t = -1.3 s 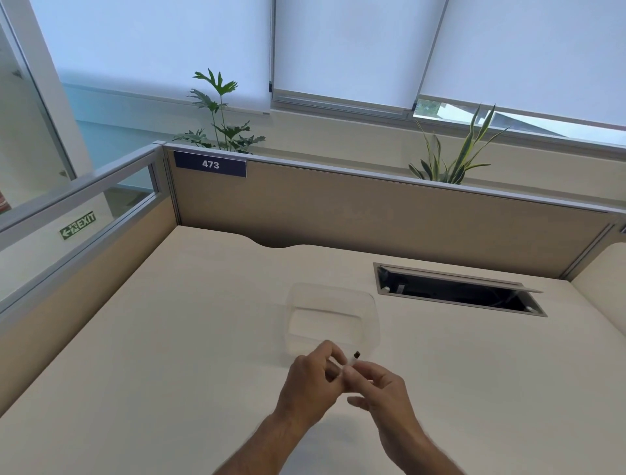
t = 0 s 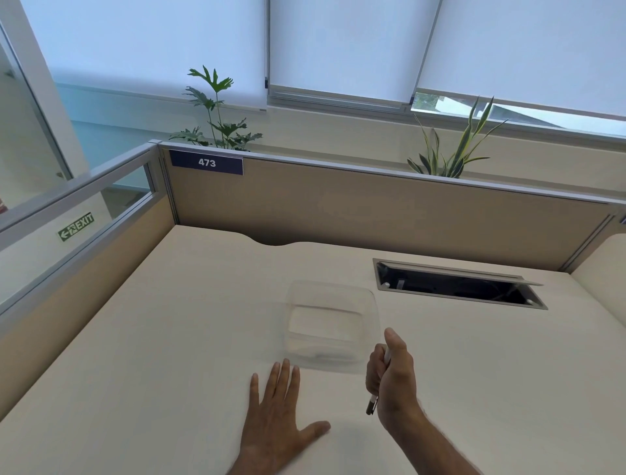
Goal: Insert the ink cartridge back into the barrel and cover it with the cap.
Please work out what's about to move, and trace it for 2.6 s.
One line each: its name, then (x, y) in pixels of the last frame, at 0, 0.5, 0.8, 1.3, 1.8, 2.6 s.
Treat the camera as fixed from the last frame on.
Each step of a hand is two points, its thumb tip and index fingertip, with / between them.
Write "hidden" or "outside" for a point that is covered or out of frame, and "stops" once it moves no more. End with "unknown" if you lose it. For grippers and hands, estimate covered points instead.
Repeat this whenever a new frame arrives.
ballpoint pen with black cap: (379, 383) (378, 384) (371, 379) (364, 403) (358, 407) (352, 415)
right hand: (386, 334)/(391, 371) (387, 330)/(386, 372) (364, 347)/(354, 352) (369, 413)/(379, 418) (365, 420)/(368, 427) (353, 425)/(360, 437)

